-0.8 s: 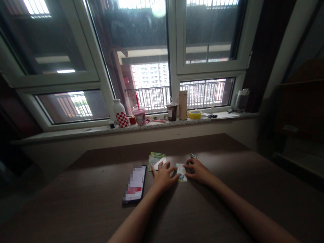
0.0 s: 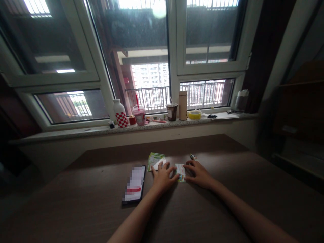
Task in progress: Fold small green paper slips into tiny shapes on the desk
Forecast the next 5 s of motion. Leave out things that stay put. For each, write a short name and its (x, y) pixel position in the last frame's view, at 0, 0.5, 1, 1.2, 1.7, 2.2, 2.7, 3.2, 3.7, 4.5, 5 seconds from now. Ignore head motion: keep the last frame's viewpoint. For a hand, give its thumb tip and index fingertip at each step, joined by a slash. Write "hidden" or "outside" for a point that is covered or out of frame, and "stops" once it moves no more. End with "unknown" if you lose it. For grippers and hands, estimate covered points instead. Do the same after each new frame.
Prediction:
right hand: (185, 179)/(183, 166) (185, 171)/(184, 172) (187, 168)/(183, 164) (187, 168)/(183, 164) (187, 172)/(181, 170) (186, 172)/(183, 173) (184, 171)/(184, 170) (184, 171)/(183, 171) (184, 172)/(182, 172) stops

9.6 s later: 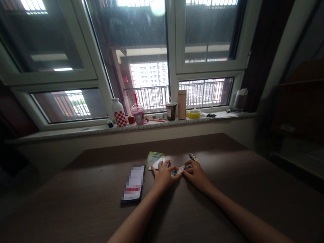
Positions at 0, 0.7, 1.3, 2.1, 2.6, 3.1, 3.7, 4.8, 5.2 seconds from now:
right hand: (183, 171)/(182, 175) (186, 167)/(185, 170) (186, 166)/(185, 168) (186, 167)/(186, 168) (185, 168)/(186, 168) (183, 173)/(186, 168) (183, 173)/(186, 167) stops

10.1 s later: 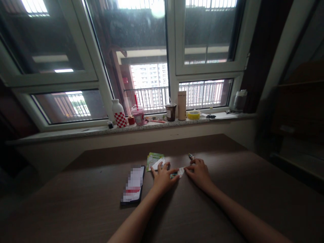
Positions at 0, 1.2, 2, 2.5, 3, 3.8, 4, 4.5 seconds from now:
left hand: (179, 176)/(179, 171) (176, 170)/(176, 171) (173, 172)/(173, 165) (174, 172)/(174, 172) (177, 177)/(178, 172) (175, 174)/(175, 174) (176, 175)/(177, 174) (177, 175)/(179, 173)
right hand: (186, 168)/(185, 168) (186, 170)/(186, 169) (186, 170)/(186, 170) (184, 173)/(181, 173) (184, 171)/(181, 169) (181, 178)/(180, 171) (181, 180)/(179, 171) (184, 174)/(182, 173)

